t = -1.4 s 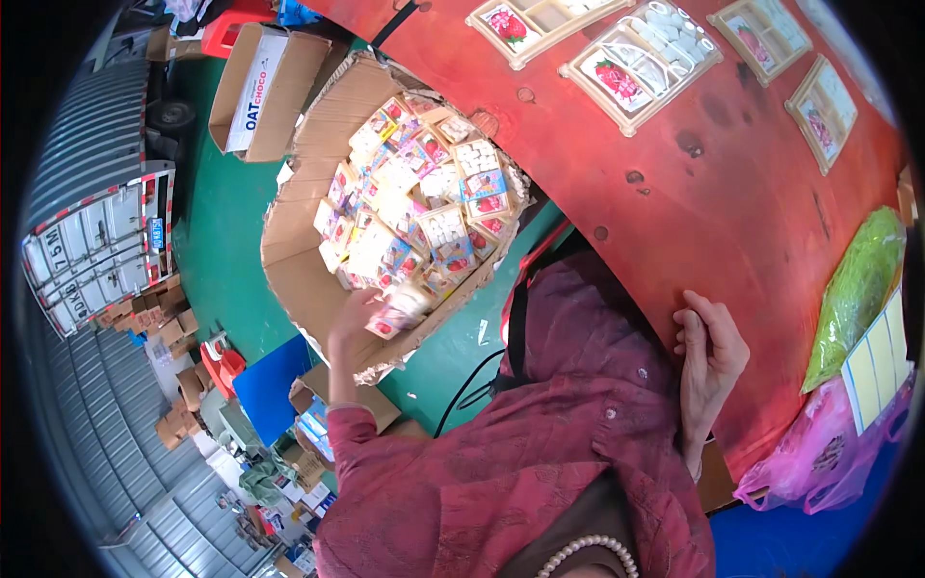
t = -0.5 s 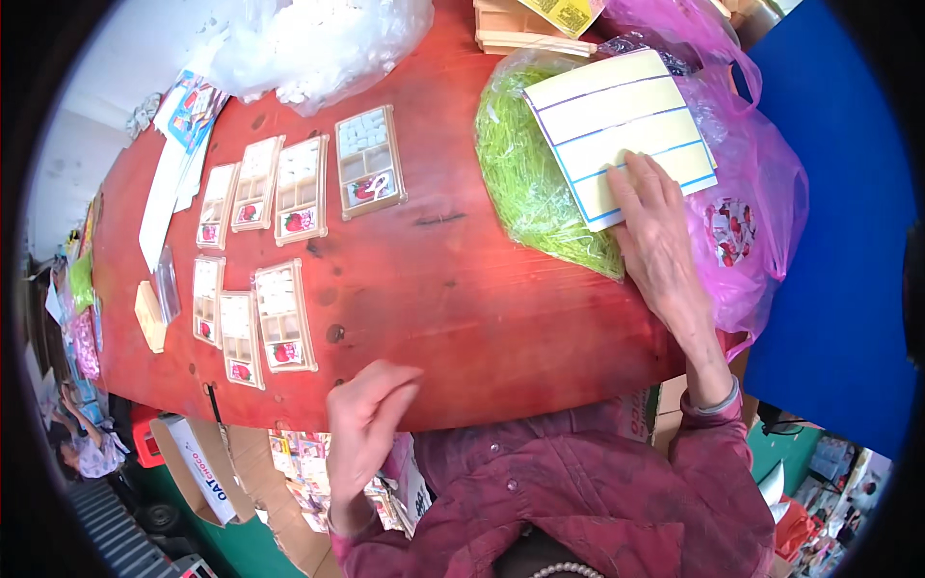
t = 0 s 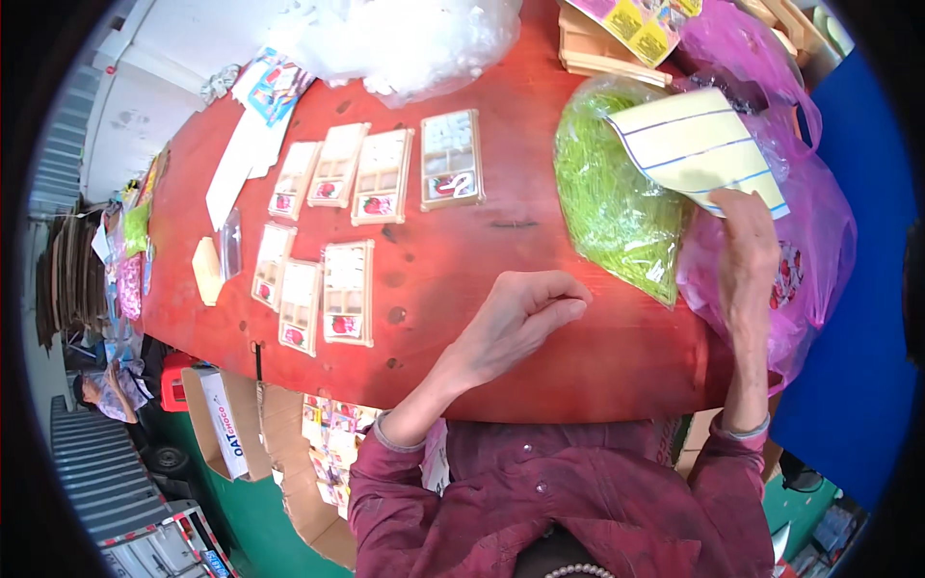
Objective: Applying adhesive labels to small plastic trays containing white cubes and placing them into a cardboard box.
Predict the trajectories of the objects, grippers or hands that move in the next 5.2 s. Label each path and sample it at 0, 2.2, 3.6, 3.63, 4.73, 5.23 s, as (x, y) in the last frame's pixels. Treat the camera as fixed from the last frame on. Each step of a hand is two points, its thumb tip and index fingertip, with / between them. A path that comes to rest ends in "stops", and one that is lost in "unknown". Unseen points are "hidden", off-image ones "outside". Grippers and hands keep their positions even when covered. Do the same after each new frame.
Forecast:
stack of yellow and pink label sheets: (697, 152) (587, 210) (599, 219) (600, 219) (611, 235) (615, 239)
pink adhesive label strip: hidden (606, 262) (621, 278) (621, 278) (618, 297) (621, 297)
pink adhesive label strip: hidden (601, 227) (618, 243) (618, 243) (625, 267) (629, 266)
left hand: (578, 311)/(583, 309) (512, 259)/(556, 267) (540, 287)/(555, 292) (543, 291)/(555, 293) (554, 315)/(560, 310) (558, 316)/(564, 312)
right hand: (731, 226)/(720, 197) (591, 301)/(569, 274) (579, 317)/(567, 292) (579, 316)/(569, 292) (588, 319)/(581, 306) (585, 320)/(576, 307)

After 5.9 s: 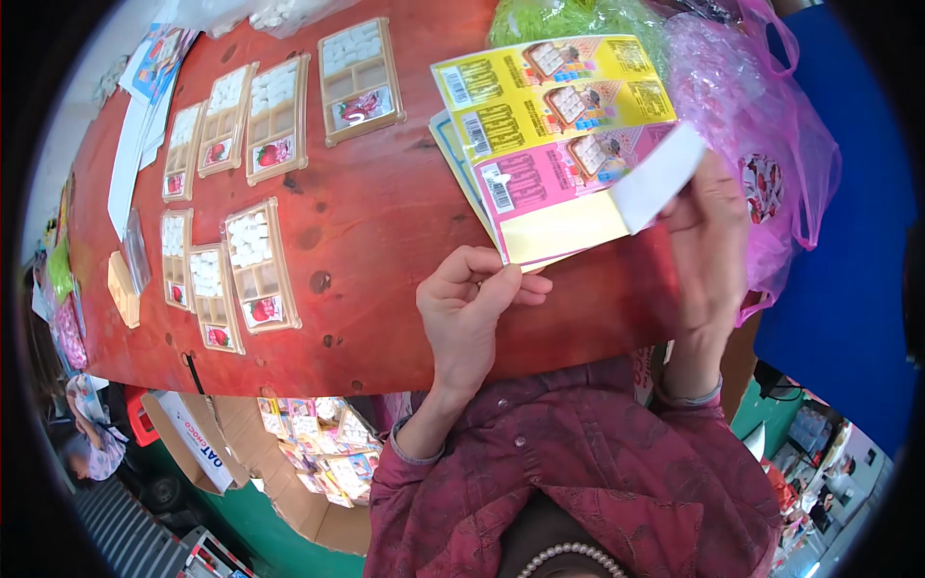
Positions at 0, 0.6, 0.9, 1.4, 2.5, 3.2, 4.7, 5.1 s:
stack of yellow and pink label sheets: (556, 144) (636, 81) (612, 88) (549, 129) stops
beige plastic tray of white cubes: (358, 81) (358, 81) (358, 81) (377, 142) (396, 280) (396, 280) (390, 376) (378, 373)
pink adhesive label strip: (658, 176) (838, 194) (785, 216) (674, 279) (415, 342) (409, 308) (418, 396) (405, 419)
pink adhesive label strip: (578, 163) (649, 118) (628, 107) (541, 142) stops
left hand: (511, 267)/(517, 266) (534, 191)/(537, 196) (473, 83)/(458, 70) (412, 175)/(379, 130) (376, 356)/(368, 317) (373, 312)/(367, 302) (409, 422)/(385, 392) (412, 425)/(373, 383)
right hand: (711, 163)/(683, 144) (861, 227)/(860, 204) (845, 211)/(844, 201) (784, 168)/(754, 172) (490, 324)/(478, 297) (455, 299)/(464, 283) (436, 367)/(446, 337) (436, 384)/(436, 353)

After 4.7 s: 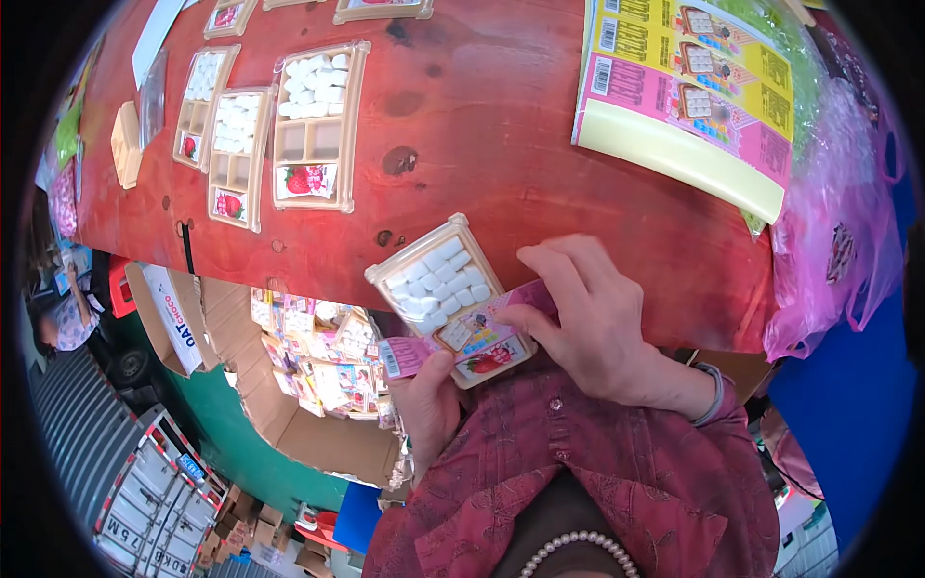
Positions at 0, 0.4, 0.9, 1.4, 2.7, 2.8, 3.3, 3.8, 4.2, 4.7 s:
stack of yellow and pink label sheets: (687, 98) (687, 98) (687, 98) (687, 98) (687, 98) (687, 98) (687, 98) (681, 84) (656, 116) (676, 148)
beige plastic tray of white cubes: (451, 301) (452, 298) (625, 391) (625, 405) (640, 407) (647, 367) (373, 347) hidden hidden hidden
pink adhesive label strip: (470, 329) (458, 359) (567, 365) (584, 371) (588, 373) (586, 339) (407, 368) hidden hidden hidden
pink adhesive label strip: (691, 110) (691, 110) (691, 110) (691, 110) (691, 110) (691, 110) (691, 110) (698, 109) (672, 139) (686, 207)
left hand: (444, 356)/(418, 312) (462, 367)/(420, 302) (546, 409)/(560, 351) (568, 392)/(568, 359) (560, 329)/(563, 305) (555, 340)/(565, 296) (368, 372)/(354, 327) (297, 363)/(292, 358) (504, 221)/(540, 198) (600, 235)/(616, 219)
right hand: (508, 303)/(537, 272) (514, 326)/(527, 290) (605, 353)/(603, 344) (621, 373)/(620, 378) (624, 376)/(624, 361) (619, 342)/(626, 319) (607, 282)/(604, 250) (708, 196)/(709, 149) (690, 216)/(691, 179) (630, 241)/(643, 193)

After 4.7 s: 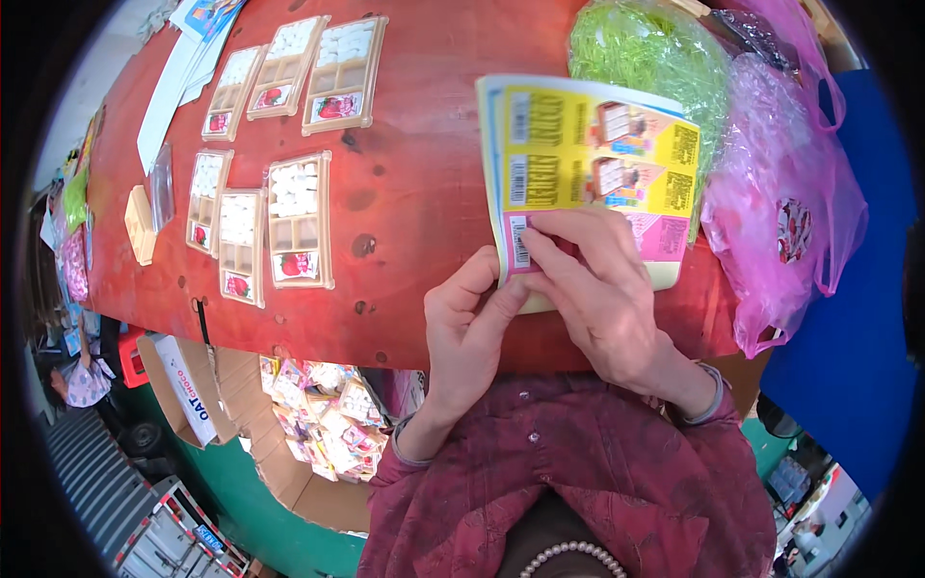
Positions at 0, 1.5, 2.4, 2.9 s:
stack of yellow and pink label sheets: (593, 188) (597, 155) (665, 136) (635, 134)
beige plastic tray of white cubes: (344, 75) (344, 75) (457, 144) (480, 204)
pink adhesive label strip: (600, 238) (840, 230) (777, 238) (793, 265)
left hand: (519, 280)/(532, 264) (496, 244)/(520, 216) (480, 194)/(440, 149) (617, 258)/(626, 205)
right hand: (544, 280)/(536, 238) (865, 277)/(861, 252) (834, 254)/(828, 208) (857, 291)/(846, 259)

